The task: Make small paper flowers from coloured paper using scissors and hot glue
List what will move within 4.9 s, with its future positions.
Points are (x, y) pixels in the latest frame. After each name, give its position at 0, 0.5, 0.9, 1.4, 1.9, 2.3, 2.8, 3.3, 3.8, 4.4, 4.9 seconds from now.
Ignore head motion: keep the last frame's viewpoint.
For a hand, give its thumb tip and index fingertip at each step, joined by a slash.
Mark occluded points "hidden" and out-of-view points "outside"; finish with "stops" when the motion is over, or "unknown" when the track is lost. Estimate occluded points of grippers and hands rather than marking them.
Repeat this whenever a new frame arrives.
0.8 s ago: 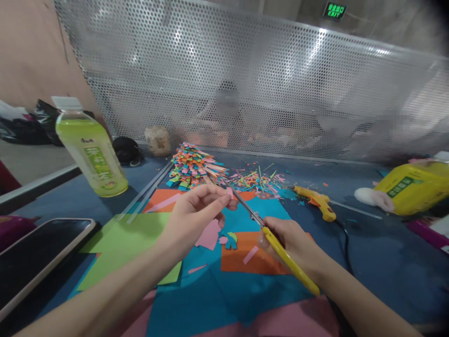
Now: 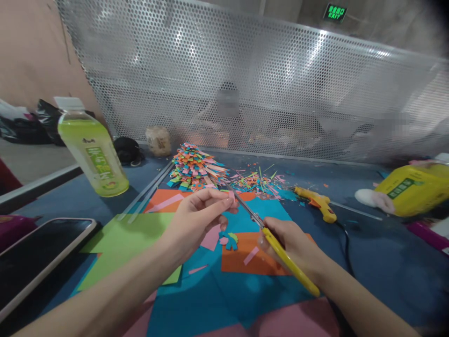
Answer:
small notched pink paper piece: (232, 199) (231, 197) (229, 195) (228, 192) (229, 193) (228, 193) (226, 191) (227, 195) (227, 195) (226, 194) (227, 221)
left hand: (234, 200)/(230, 202) (231, 197)/(228, 198) (229, 194)/(226, 196) (227, 193)/(223, 192) (227, 196)/(222, 197) (226, 192)/(222, 190) (227, 194)/(216, 183) stops

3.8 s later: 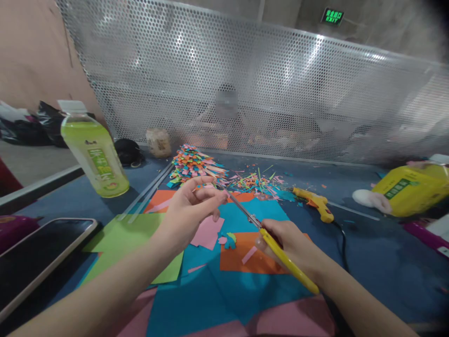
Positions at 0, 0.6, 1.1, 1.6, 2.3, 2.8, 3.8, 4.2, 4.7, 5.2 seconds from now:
yellow and red handled scissors: (265, 233) (264, 233) (263, 229) (286, 201) (270, 205) (275, 205) (280, 209) (274, 214) (280, 214) (267, 226)
small notched pink paper piece: (226, 196) (225, 195) (226, 221) (226, 221) (229, 216) (229, 213) (256, 219) (255, 225) (243, 195) (232, 186)
left hand: (228, 195)/(214, 182) (228, 195)/(215, 182) (227, 194)/(215, 182) (250, 191)/(249, 191) (229, 219)/(239, 212) (232, 213)/(235, 210) (254, 216)/(247, 211) (252, 223)/(247, 212) (236, 195)/(226, 188) (227, 187)/(213, 183)
right hand: (253, 240)/(271, 247) (253, 238)/(274, 247) (252, 233)/(274, 243) (274, 196)/(287, 213) (262, 205)/(269, 214) (265, 205)/(279, 216) (257, 215)/(266, 213) (258, 224)/(262, 217) (261, 220)/(268, 217) (253, 236)/(262, 228)

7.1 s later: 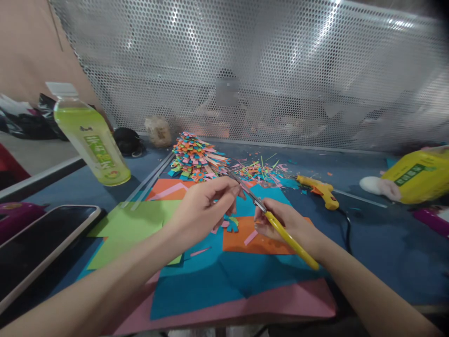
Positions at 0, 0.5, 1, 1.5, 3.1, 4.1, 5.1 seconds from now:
yellow and red handled scissors: (269, 217) (270, 218) (269, 218) (269, 217) (276, 233) stops
small notched pink paper piece: (240, 188) (241, 189) (240, 188) (241, 187) (242, 198) stops
left hand: (237, 189)/(238, 202) (238, 191)/(239, 203) (238, 190)/(238, 204) (239, 187)/(240, 203) (247, 208)/(223, 137) (249, 213)/(227, 140) (246, 209)/(228, 142)
right hand: (253, 228)/(259, 222) (253, 228)/(261, 224) (250, 225)/(262, 223) (250, 225)/(260, 224) (261, 242)/(256, 246) (263, 243)/(257, 247) (262, 238)/(259, 241)

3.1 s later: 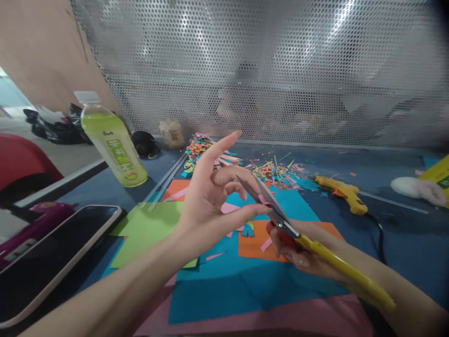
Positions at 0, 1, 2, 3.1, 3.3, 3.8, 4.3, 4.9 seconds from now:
yellow and red handled scissors: (300, 240) (301, 241) (303, 240) (302, 239) (302, 239) (302, 239) (300, 234) (312, 202)
small notched pink paper piece: (265, 202) (263, 204) (264, 203) (263, 203) (262, 202) (262, 200) (244, 173) (273, 225)
left hand: (270, 213)/(243, 136) (273, 219)/(249, 139) (270, 214)/(250, 141) (270, 212)/(252, 142) (270, 211)/(252, 142) (268, 206)/(248, 143) (248, 182)/(218, 125) (275, 224)/(266, 189)

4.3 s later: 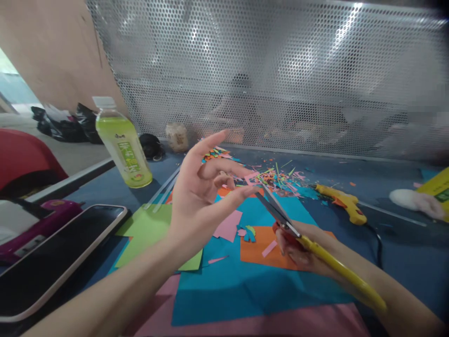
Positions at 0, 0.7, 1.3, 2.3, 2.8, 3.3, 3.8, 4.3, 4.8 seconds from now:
yellow and red handled scissors: (302, 241) (314, 210) (296, 211) (306, 208) (305, 206) (304, 206) (296, 212) (293, 215) (290, 219)
small notched pink paper piece: (253, 181) (276, 231) (276, 267) (278, 220) (275, 219) (277, 219) (271, 223) (271, 226) (269, 227)
left hand: (256, 189)/(231, 136) (278, 230)/(269, 195) (274, 264)/(288, 209) (275, 217)/(267, 190) (273, 221)/(268, 187) (271, 225)/(284, 193) (255, 204)/(258, 179) (267, 230)/(269, 191) (265, 231)/(267, 194)
right hand: (286, 246)/(286, 250) (282, 219)/(290, 218) (279, 218)/(288, 215) (278, 227)/(289, 217) (279, 225)/(289, 216) (280, 224)/(287, 216) (274, 227)/(281, 220) (275, 234)/(280, 224) (272, 234)/(279, 222)

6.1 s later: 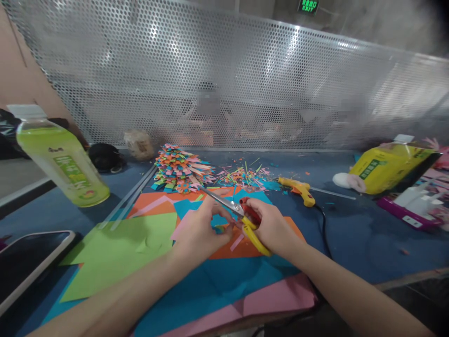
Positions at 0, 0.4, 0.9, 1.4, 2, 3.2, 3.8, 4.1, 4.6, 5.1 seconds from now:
yellow and red handled scissors: (244, 219) (248, 215) (248, 211) (249, 212) (257, 202) (255, 213) (254, 228) (254, 231) (252, 230) (261, 231)
small notched pink paper piece: (233, 225) (233, 222) (233, 225) (233, 226) (236, 215) (224, 200) (218, 199) (217, 200) (212, 198) (211, 198)
left hand: (228, 225)/(228, 211) (215, 199)/(206, 182) (227, 208)/(228, 192) (227, 226)/(234, 204) (234, 216)/(231, 207) (219, 200)/(212, 186) (211, 199)/(202, 184) (211, 199)/(200, 186) (207, 197)/(195, 187) (206, 195)/(193, 187)
right hand: (240, 226)/(240, 218) (237, 224)/(241, 220) (237, 228)/(240, 219) (237, 227)/(243, 217) (237, 216)/(245, 209) (237, 224)/(243, 217) (236, 242)/(238, 237) (236, 245)/(237, 238) (236, 243)/(236, 238) (237, 233)/(237, 234)

